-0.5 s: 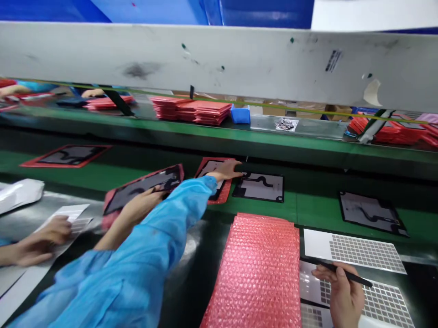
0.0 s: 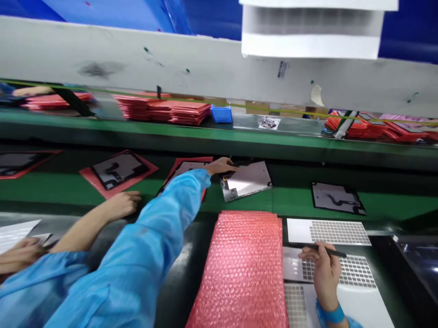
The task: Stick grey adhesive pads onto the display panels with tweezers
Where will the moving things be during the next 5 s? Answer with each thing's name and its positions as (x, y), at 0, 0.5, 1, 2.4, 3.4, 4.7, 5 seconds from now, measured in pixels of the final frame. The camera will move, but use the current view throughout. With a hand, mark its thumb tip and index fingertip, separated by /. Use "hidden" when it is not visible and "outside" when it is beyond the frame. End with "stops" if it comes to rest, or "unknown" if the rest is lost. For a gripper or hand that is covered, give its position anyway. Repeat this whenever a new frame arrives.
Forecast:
black tweezers: (324, 251) (332, 239) (327, 234) (290, 239) (289, 238) (323, 280) (321, 280)
display panel with flex cable: (246, 180) (233, 234) (244, 271) stops
left hand: (239, 165)/(236, 165) (216, 246)/(204, 233) (226, 291)/(224, 280) (277, 290)/(273, 277) (271, 286)/(272, 259) (272, 285)/(272, 255) (272, 284)/(271, 255)
right hand: (321, 244)/(318, 245) (325, 235)/(324, 236) (318, 230)/(321, 234) (284, 236)/(283, 241) (282, 236)/(283, 241) (316, 280)/(316, 281) (313, 279)/(313, 281)

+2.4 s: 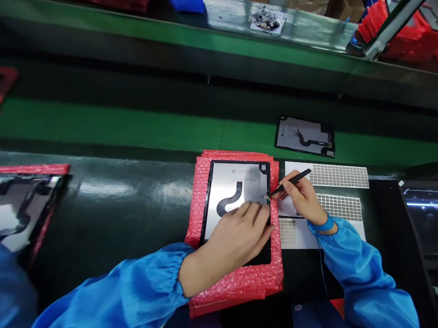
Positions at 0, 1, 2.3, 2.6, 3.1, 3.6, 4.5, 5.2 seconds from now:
black tweezers: (290, 182) (288, 182) (316, 217) (314, 217) (316, 215) (316, 214) (321, 207) (234, 179)
small grey adhesive pad: hidden hidden hidden hidden hidden hidden (296, 215) (207, 190)
left hand: (271, 225)/(267, 215) (265, 222)/(267, 200) (266, 221)/(267, 196) (266, 220)/(266, 196) (266, 221)/(267, 195) (289, 285)/(292, 244) (301, 317)/(296, 258) (239, 234)/(243, 213)
right hand: (283, 180)/(281, 184) (280, 179)/(281, 184) (310, 217)/(308, 217) (307, 216)/(305, 216) (309, 211)/(308, 216) (309, 211)/(310, 213) (314, 202)/(314, 205) (218, 176)/(230, 180)

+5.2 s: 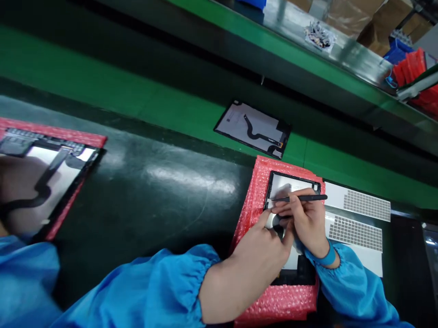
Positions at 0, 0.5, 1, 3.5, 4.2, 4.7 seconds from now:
black tweezers: (301, 199) (299, 197) (297, 195) (324, 221) (340, 224) (335, 220)
display panel with flex cable: (253, 129) (253, 129) (253, 129) (205, 102) (274, 223) (281, 223)
left hand: (282, 249)/(285, 228) (282, 254)/(284, 232) (287, 279)/(279, 230) (167, 72)/(163, 73) (291, 184)/(276, 164) (281, 132)/(280, 120)
right hand: (289, 193)/(290, 197) (289, 192)/(288, 196) (287, 192)/(286, 194) (324, 221)/(314, 212) (349, 225)/(333, 213) (340, 220)/(327, 212)

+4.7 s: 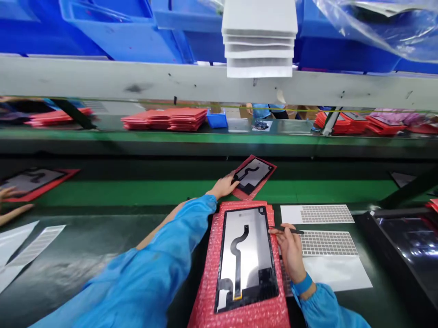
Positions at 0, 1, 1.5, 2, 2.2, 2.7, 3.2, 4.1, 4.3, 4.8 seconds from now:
black tweezers: (287, 230) (314, 229) (309, 232) (297, 222) (282, 217) (280, 217) (280, 218) (312, 260) stops
small grey adhesive pad: hidden hidden hidden (280, 236) (266, 232) stops
left hand: (241, 181)/(239, 174) (303, 292)/(298, 258) (301, 298)/(293, 260) (293, 289)/(288, 270) (270, 261)/(266, 240) (270, 263)/(268, 238) (269, 261)/(268, 234) outside/(293, 283) outside/(289, 284) outside/(290, 285)
right hand: (287, 227)/(283, 226) (308, 227)/(308, 230) (302, 231)/(303, 234) (292, 220)/(292, 224) (276, 216)/(278, 219) (275, 217)/(276, 220) (275, 218)/(275, 221) (303, 260)/(304, 260) stops

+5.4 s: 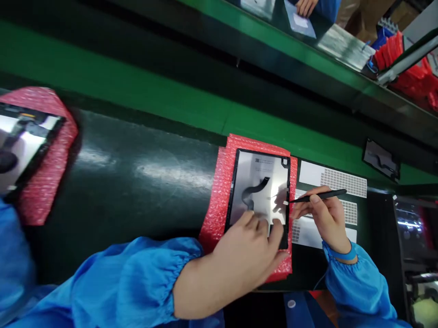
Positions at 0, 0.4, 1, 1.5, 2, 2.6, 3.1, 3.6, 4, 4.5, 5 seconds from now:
black tweezers: (318, 196) (263, 167) (260, 165) (294, 171) (324, 195) (324, 198) (320, 189) (325, 197) (330, 199) (349, 198) (332, 176)
display panel with flex cable: (259, 198) (259, 198) (259, 198) (259, 198) (261, 206) (292, 133) (286, 116) (234, 92) stops
display panel with flex cable: (381, 159) (381, 159) (381, 159) (381, 159) (381, 159) (381, 159) (381, 159) (343, 150) (330, 156) (261, 205) (257, 199)
red bubble wrap sleeve: (255, 205) (255, 205) (255, 205) (255, 205) (258, 206) (285, 141) (278, 123) (226, 99) stops
white sheet of grey adhesive pads: (333, 179) (333, 179) (333, 179) (333, 179) (333, 179) (333, 179) (333, 179) (327, 184) (327, 186) (330, 186) (326, 185)
small grey adhesive pad: (286, 203) (237, 179) (235, 177) hidden hidden hidden hidden hidden hidden hidden hidden
left hand: (283, 252)/(277, 220) (261, 220)/(268, 203) (258, 217)/(267, 201) (259, 212)/(251, 206) (235, 171)/(231, 183) (301, 110)/(293, 100) (311, 120)/(306, 114) (327, 132)/(319, 129) (324, 103)/(315, 99) (277, 157)/(275, 152) (308, 219)/(306, 192)
right hand: (310, 195)/(307, 196) (251, 165)/(255, 168) (250, 163)/(254, 167) (286, 167)/(285, 170) (322, 191)/(316, 189) (327, 195)/(314, 192) (319, 192)/(316, 180) (321, 199)/(320, 194) (324, 201)/(322, 196) (343, 196)/(338, 187) (333, 172)/(322, 175)

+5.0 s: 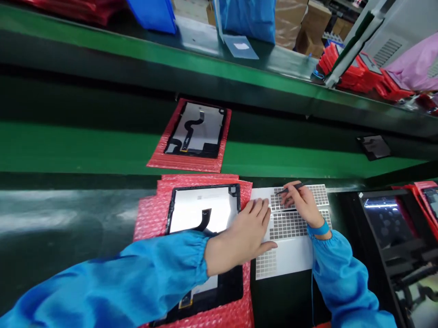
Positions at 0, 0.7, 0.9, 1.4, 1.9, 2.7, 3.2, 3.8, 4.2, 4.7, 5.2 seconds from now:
black tweezers: (291, 189) (290, 189) (289, 187) (286, 189) (291, 190) (258, 204) (257, 204) (298, 246) (296, 248) (295, 246) (295, 245)
small grey adhesive pad: hidden hidden hidden (272, 196) (268, 200) (236, 220) stops
left hand: (277, 244)/(272, 210) (274, 250)/(272, 213) (273, 248)/(270, 210) (274, 241)/(269, 209) (276, 264)/(267, 245) (239, 260)/(241, 227) (240, 257)/(238, 223) (252, 275)/(249, 235) (265, 327)/(266, 266) (263, 325)/(267, 266) (263, 324)/(268, 267)
right hand: (288, 185)/(284, 188) (281, 190)/(280, 191) (283, 187)/(282, 189) (281, 189)/(281, 188) (282, 190)/(280, 190) (250, 206)/(246, 208) (250, 205)/(248, 207) (286, 247)/(284, 245) (284, 252)/(282, 247) (284, 249)/(282, 247) (286, 246)/(284, 245)

